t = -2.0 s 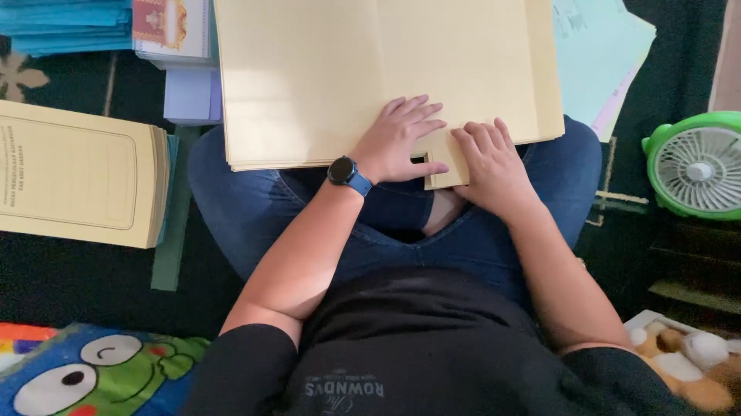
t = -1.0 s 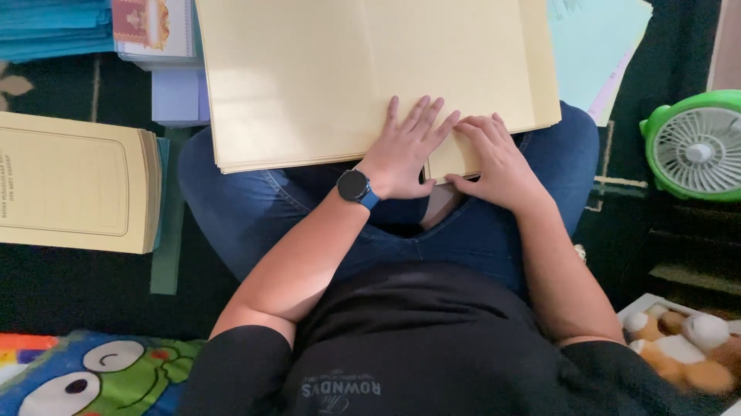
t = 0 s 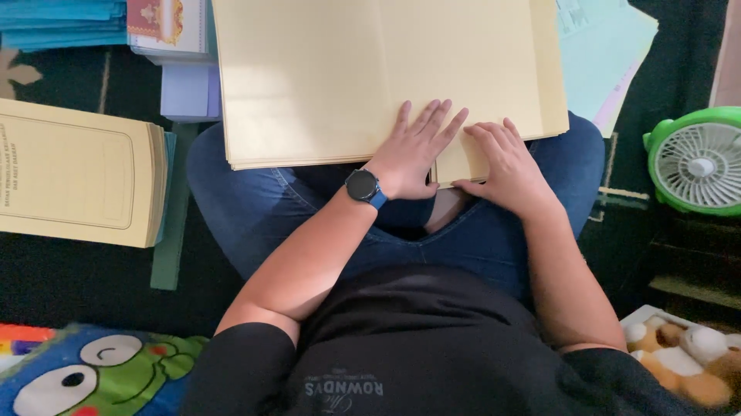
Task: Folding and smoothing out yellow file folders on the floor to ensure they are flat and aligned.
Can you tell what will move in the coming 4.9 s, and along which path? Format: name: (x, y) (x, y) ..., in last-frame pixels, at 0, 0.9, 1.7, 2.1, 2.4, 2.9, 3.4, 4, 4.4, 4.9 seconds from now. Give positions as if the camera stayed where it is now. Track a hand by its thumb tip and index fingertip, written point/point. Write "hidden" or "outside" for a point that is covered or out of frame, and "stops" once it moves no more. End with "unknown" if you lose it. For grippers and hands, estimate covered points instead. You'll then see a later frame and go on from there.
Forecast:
yellow file folder: (388, 72) (383, 58) (385, 47) (384, 39) (380, 26) (305, 28) (304, 28) (306, 27) (304, 28) (318, 25)
left hand: (434, 186)/(466, 114) (437, 136)/(444, 111) (440, 136)/(437, 90) (449, 138)/(463, 120) (435, 122)/(448, 105) (412, 136)/(432, 112) (409, 142)/(435, 125) (419, 140)/(437, 120) (417, 137)/(437, 119) (432, 134)/(449, 120)
right hand: (458, 187)/(465, 130) (443, 150)/(455, 115) (475, 126)/(505, 91) (534, 120)/(579, 90) (551, 110)/(571, 85) (444, 142)/(439, 114) (437, 12)/outside (433, 61)/(447, 26) outside (525, 29)/(517, 16)

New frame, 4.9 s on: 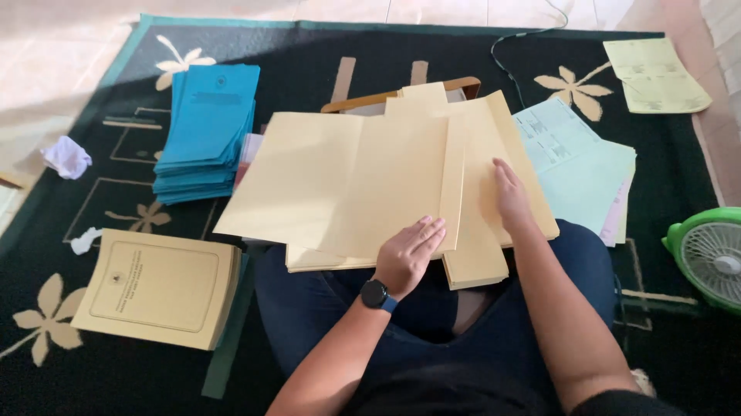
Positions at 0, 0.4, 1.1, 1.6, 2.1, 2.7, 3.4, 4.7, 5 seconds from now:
yellow file folder: (353, 179) (499, 208) (420, 195) (425, 202) (422, 195) (425, 200) (412, 192) (428, 192) (432, 185)
left hand: (436, 241)/(447, 230) (440, 263)/(447, 260) (372, 186)/(332, 152) (374, 189)/(364, 170) (367, 188)/(345, 173) (364, 189)/(349, 171) (355, 192)/(337, 177) (416, 257)/(397, 220) (395, 254)/(392, 248)
right hand: (501, 168)/(496, 160) (559, 227)/(588, 190) (483, 177)/(486, 158) (393, 172)/(392, 151) (469, 172)/(480, 153) (389, 176)/(384, 154) (468, 176)/(482, 155) (494, 206)/(521, 180) (528, 199)/(524, 187)

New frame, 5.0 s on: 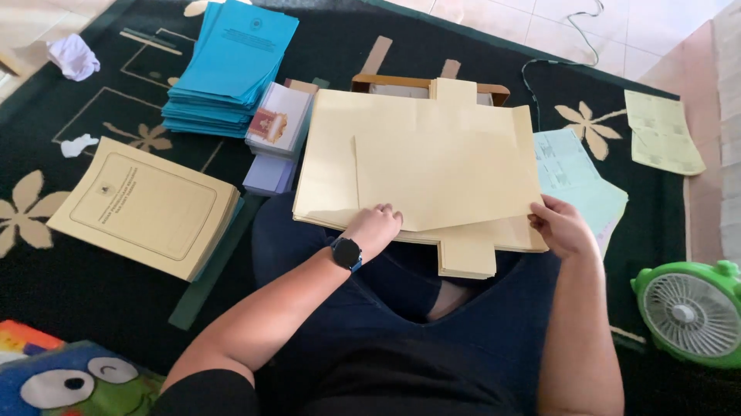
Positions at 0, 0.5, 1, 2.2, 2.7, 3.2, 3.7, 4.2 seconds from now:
yellow file folder: (446, 171) (492, 155) (378, 186) (162, 205) (165, 207) (164, 211) (164, 209) (148, 205)
left hand: (393, 228)/(391, 222) (393, 215)/(397, 222) (346, 235)/(336, 210) (197, 264)/(156, 264) (197, 263)/(156, 263) (196, 263)/(160, 262) (197, 260)/(160, 260) (189, 273)/(153, 266)
right hand: (530, 205)/(529, 194) (513, 226)/(521, 200) (450, 228)/(452, 217) (199, 178)/(191, 167) (209, 174)/(194, 162) (208, 183)/(198, 165) (231, 185)/(221, 164) (315, 173)/(302, 161)

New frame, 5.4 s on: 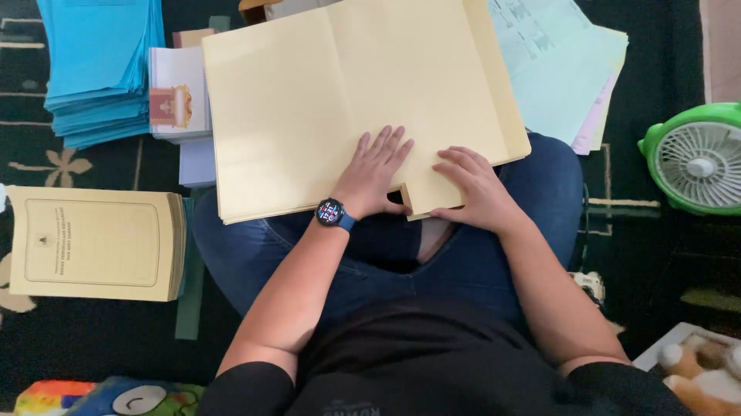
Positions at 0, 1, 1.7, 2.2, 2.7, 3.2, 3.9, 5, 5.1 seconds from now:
yellow file folder: (359, 104) (352, 103) (351, 105) (354, 102) (350, 93) (315, 94) (299, 96) (303, 90) (305, 89)
left hand: (413, 216)/(413, 143) (405, 168)/(413, 151) (411, 196)/(408, 149) (415, 190)/(412, 147) (420, 164)/(427, 154) (411, 182)/(408, 170) (421, 183)/(422, 150) (415, 180)/(423, 155) (415, 180)/(424, 153)
right hand: (430, 218)/(434, 170) (429, 163)/(438, 132) (431, 155)/(455, 123) (434, 150)/(451, 116) (524, 132)/(539, 114) (447, 165)/(453, 139) (435, 171)/(430, 148) (419, 45)/(428, 15) (418, 26)/outside

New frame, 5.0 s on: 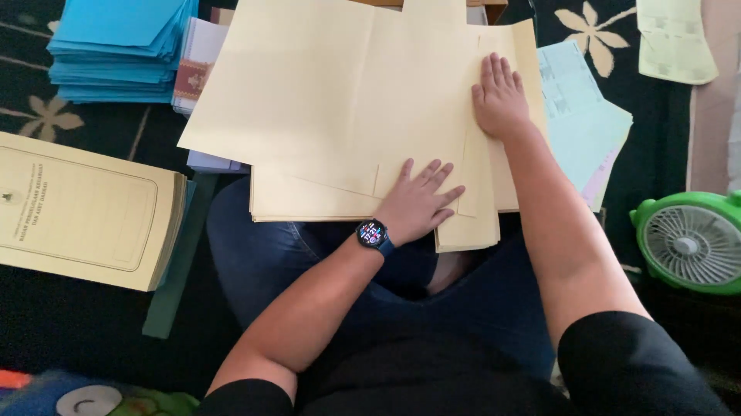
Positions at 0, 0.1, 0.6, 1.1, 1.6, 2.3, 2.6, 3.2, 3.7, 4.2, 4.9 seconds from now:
yellow file folder: (353, 98) (355, 97) (358, 100) (357, 94) (358, 98) (346, 102) (386, 117) (439, 131) (473, 141) (447, 127) (434, 149)
left hand: (453, 211)/(464, 187) (453, 210)/(464, 186) (446, 190)/(440, 157) (450, 203)/(439, 164) (430, 211)/(434, 181) (435, 186)/(422, 196) (442, 224)/(453, 220) (450, 234)/(462, 234) (366, 155)/(335, 176) (335, 129)/(341, 102) (351, 124)/(327, 102)
right hand: (477, 83)/(487, 57) (479, 65)/(489, 40) (466, 150)/(478, 122) (469, 73)/(485, 51) (468, 82)/(490, 63) (515, 141)/(498, 146) (511, 153)/(517, 157) (599, 191)/(567, 154) (580, 176)/(586, 156) (567, 114)/(567, 98) (503, 139)/(522, 114)

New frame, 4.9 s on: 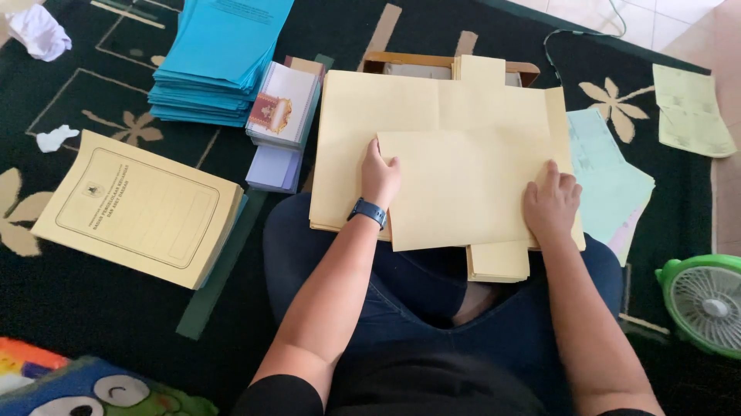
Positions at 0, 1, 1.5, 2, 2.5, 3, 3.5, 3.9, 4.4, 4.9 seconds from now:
left hand: (398, 157)/(378, 138) (411, 177)/(399, 153) (412, 172)/(397, 150) (415, 165)/(396, 140) stops
right hand: (533, 185)/(551, 164) (467, 145)/(482, 124) (439, 162)/(443, 137) (453, 147)/(471, 126) (494, 149)/(521, 131) (417, 156)/(431, 130) (469, 137)/(496, 124) (472, 140)/(497, 123) (438, 149)/(454, 126) (422, 149)/(439, 128)

